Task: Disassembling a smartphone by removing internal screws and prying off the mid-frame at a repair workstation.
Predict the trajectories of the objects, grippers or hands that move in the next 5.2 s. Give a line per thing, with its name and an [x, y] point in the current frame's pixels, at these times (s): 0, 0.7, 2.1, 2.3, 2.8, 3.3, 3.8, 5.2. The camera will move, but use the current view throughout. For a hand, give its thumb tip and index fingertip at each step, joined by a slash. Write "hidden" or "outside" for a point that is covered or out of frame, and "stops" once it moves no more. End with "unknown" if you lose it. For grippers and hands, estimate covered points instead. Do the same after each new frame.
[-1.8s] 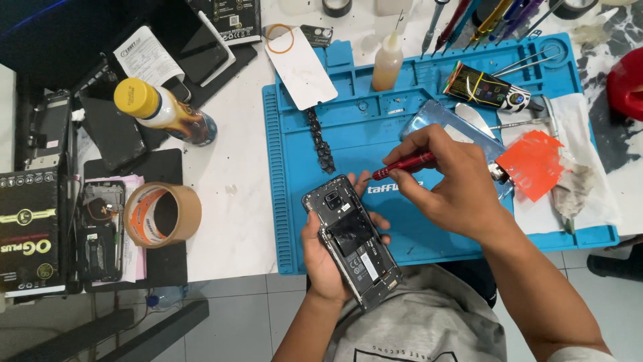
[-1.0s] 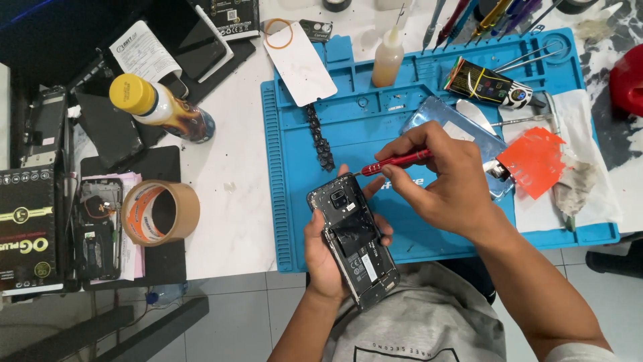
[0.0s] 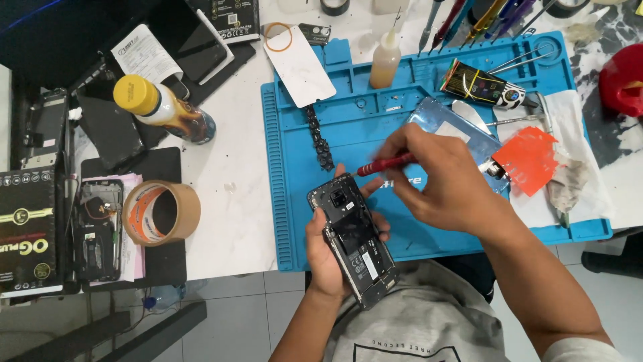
red precision screwdriver: [392, 163] [396, 159] [399, 178] [404, 182] [407, 190] [403, 194] [406, 191] [402, 188]
left hand: [318, 208]/[342, 166] [321, 209]/[345, 165] [314, 210]/[355, 170] stops
right hand: [389, 169]/[387, 160] [385, 168]/[390, 151] [386, 183]/[399, 164] [394, 188]/[403, 170] [400, 197]/[408, 179] [391, 196]/[400, 190] [393, 191]/[410, 189] [404, 201]/[414, 181]

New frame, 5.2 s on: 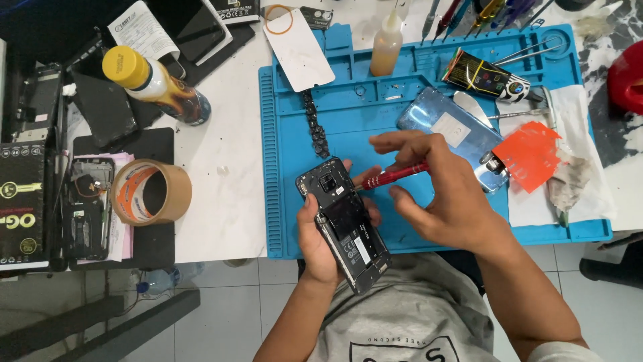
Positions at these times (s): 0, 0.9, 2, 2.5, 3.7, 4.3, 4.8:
red precision screwdriver: [394, 175] [390, 174] [395, 171] [396, 171] [392, 171] [394, 169] [398, 162]
right hand: [396, 188]/[406, 168] [392, 189]/[395, 168] [383, 170]/[406, 164] [386, 167]/[408, 164] [386, 181]/[399, 156] [385, 181]/[399, 152] [383, 166]/[400, 147]

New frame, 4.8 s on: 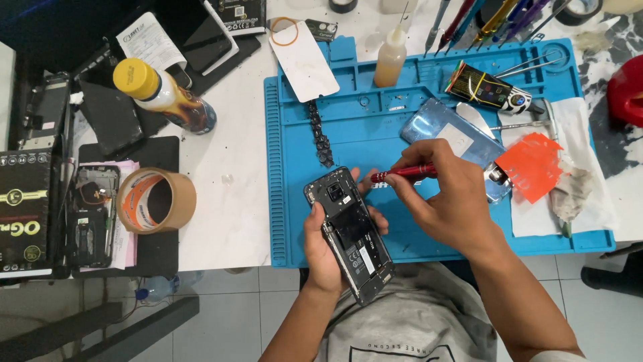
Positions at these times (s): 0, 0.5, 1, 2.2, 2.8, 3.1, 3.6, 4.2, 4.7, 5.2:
red precision screwdriver: [404, 174] [401, 188] [392, 198] [388, 195] [387, 200] [384, 198] [381, 197] [383, 199] [384, 199] [411, 171]
left hand: [318, 203]/[357, 169] [316, 205]/[352, 170] [311, 203]/[344, 166] [312, 199]/[346, 166] [316, 200]/[346, 166] [315, 201]/[348, 169] [313, 202]/[344, 168] [316, 199]/[348, 166] [314, 199]/[347, 166] [313, 203]/[359, 176]
right hand: [389, 177]/[406, 160] [385, 194]/[409, 171] [380, 201]/[398, 181] [377, 188]/[396, 189] [376, 201]/[394, 198] [381, 205]/[397, 197] [389, 204]/[394, 197] [386, 211]/[379, 192] [403, 212]/[394, 204] [397, 173]/[419, 158]

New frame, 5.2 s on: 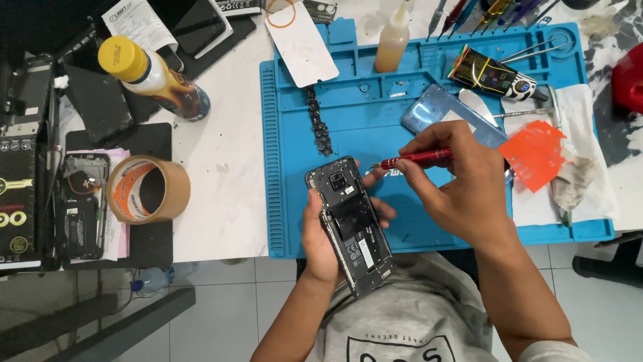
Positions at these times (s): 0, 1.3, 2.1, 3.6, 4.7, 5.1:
red precision screwdriver: [414, 158] [388, 169] [382, 172] [382, 165] [383, 147] [374, 140]
left hand: [312, 191]/[360, 164] [318, 191]/[348, 150] [319, 185]/[353, 150] [313, 185]/[380, 191] [312, 180]/[355, 150] [308, 180]/[365, 159]
right hand: [399, 160]/[422, 145] [370, 175]/[394, 155] [365, 173]/[373, 172] [356, 161]/[389, 157] [368, 155]/[390, 139] [359, 146]/[382, 127]

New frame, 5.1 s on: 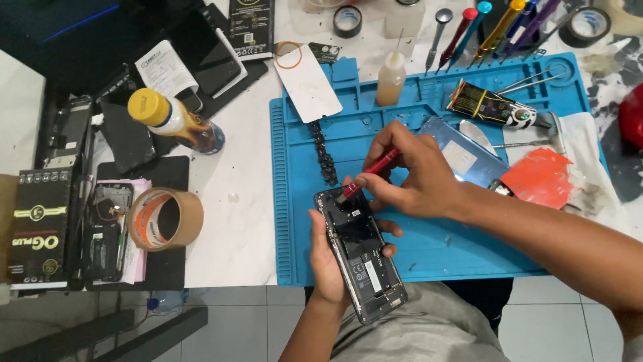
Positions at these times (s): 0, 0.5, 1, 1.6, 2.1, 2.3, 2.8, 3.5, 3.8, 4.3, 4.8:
opened black smartphone: [360, 253] [363, 254] [363, 255] [357, 220] [366, 192] [365, 191] [367, 198] [366, 195] [358, 200] [357, 207] [359, 206]
red precision screwdriver: [370, 173] [382, 184] [394, 180] [412, 141] [418, 121] [415, 120] [418, 119] [418, 121] [438, 111] [438, 115] [411, 147]
left hand: [310, 210]/[365, 190] [318, 211]/[355, 177] [326, 207]/[366, 180] [313, 175]/[351, 124] [343, 142]/[375, 118] [345, 143]/[373, 118] [358, 156]/[376, 128] [355, 149]/[378, 127] [345, 148]/[380, 134] [344, 156]/[393, 132] [339, 147]/[397, 136]
right hand: [356, 178]/[377, 161] [378, 195]/[392, 175] [381, 174]/[401, 167] [413, 136]/[434, 131] [404, 112]/[427, 118] [404, 121]/[425, 103] [409, 133]/[428, 103] [400, 130]/[426, 107] [417, 114]/[445, 89] [426, 112]/[444, 93] [400, 157]/[423, 134]

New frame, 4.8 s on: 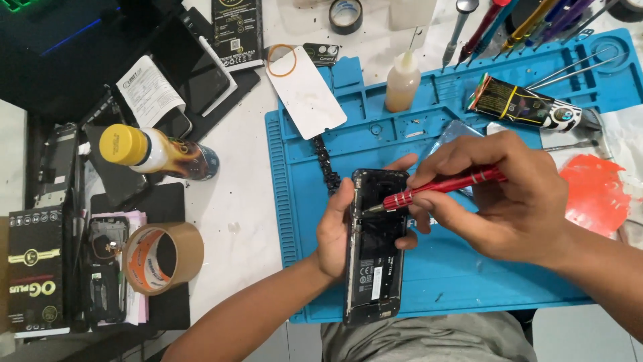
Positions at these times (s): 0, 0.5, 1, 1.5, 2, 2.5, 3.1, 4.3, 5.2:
red precision screwdriver: [438, 187] [419, 214] [421, 202] [425, 201] [422, 203] [423, 213] [423, 207] [424, 198] [434, 200]
left hand: [347, 179]/[414, 158] [349, 175]/[409, 165] [356, 176]/[402, 159] [356, 175]/[403, 158] [352, 173]/[401, 160] [355, 175]/[402, 158] [353, 176]/[395, 156] [351, 176]/[390, 152] [357, 184]/[398, 171]
right hand: [425, 199]/[453, 171] [406, 227]/[418, 205] [402, 227]/[434, 183] [411, 223]/[435, 181] [419, 224]/[428, 186] [433, 214]/[438, 220] [429, 239]/[426, 196] [419, 221]/[438, 179] [421, 214]/[439, 181]

